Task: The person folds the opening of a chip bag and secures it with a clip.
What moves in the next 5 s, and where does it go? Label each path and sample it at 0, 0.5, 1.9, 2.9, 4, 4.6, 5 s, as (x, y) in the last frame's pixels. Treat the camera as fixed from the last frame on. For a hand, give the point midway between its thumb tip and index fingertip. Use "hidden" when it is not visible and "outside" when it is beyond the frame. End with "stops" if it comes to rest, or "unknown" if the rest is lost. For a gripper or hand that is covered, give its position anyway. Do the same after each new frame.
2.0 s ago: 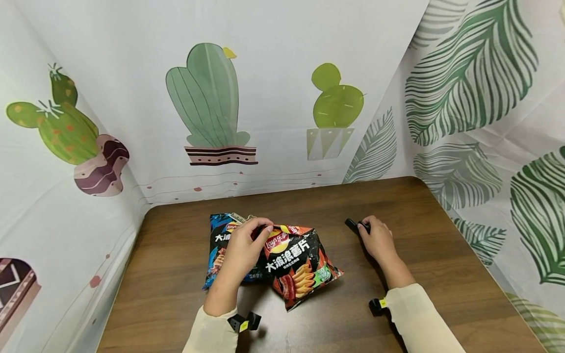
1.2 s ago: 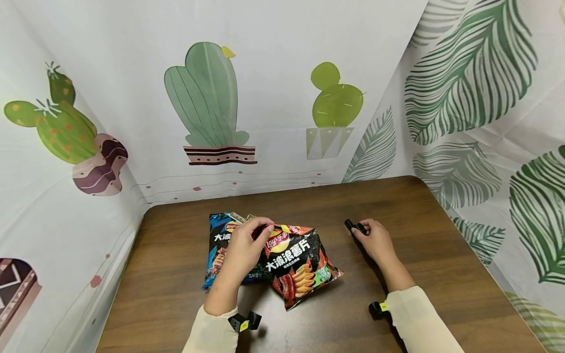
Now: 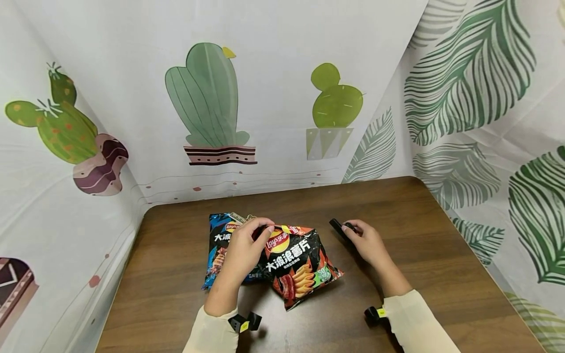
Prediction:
black bag clip: (343, 230) (340, 230) (334, 229) (329, 232) (327, 236) (328, 243) (327, 245)
right hand: (346, 226) (343, 225) (337, 225) (334, 227) (330, 232) (334, 240) (335, 241)

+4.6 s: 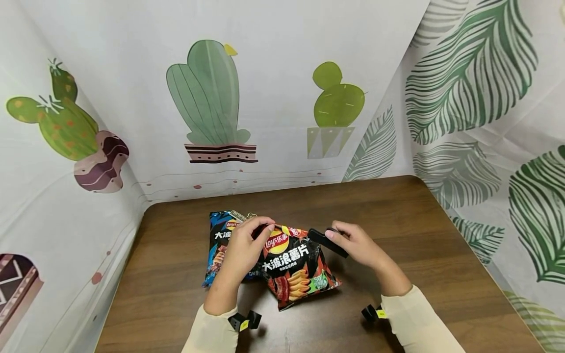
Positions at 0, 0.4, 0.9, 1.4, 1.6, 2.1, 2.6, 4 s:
black bag clip: (328, 241) (328, 243) (327, 242) (326, 242) (325, 242) (323, 242) (321, 242) (314, 240)
right hand: (334, 239) (335, 240) (334, 239) (332, 239) (331, 239) (330, 238) (328, 238) (321, 236)

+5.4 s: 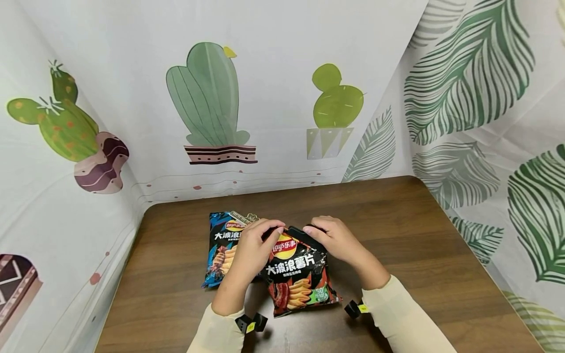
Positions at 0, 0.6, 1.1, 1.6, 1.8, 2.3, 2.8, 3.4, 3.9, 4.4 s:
red and black chip bag: (295, 270) (295, 271) (294, 270) (295, 272) (295, 272) (297, 267) (297, 260) (299, 254) (302, 253) (304, 253)
black bag clip: (308, 238) (306, 238) (303, 237) (304, 238) (304, 238) (308, 235) (312, 231) (318, 229) (323, 227) (323, 227)
left hand: (286, 228) (287, 228) (287, 227) (285, 227) (283, 227) (274, 220) (265, 217) (277, 239) (284, 246) (287, 247)
right hand: (314, 234) (311, 234) (310, 234) (310, 236) (310, 236) (312, 232) (317, 227) (324, 224) (328, 222) (329, 219)

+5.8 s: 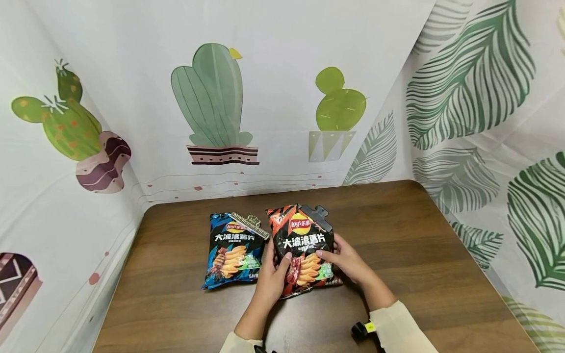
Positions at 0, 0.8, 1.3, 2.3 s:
left hand: (284, 242) (290, 251) (292, 254) (292, 255)
right hand: (321, 246) (327, 236) (328, 232) (331, 232)

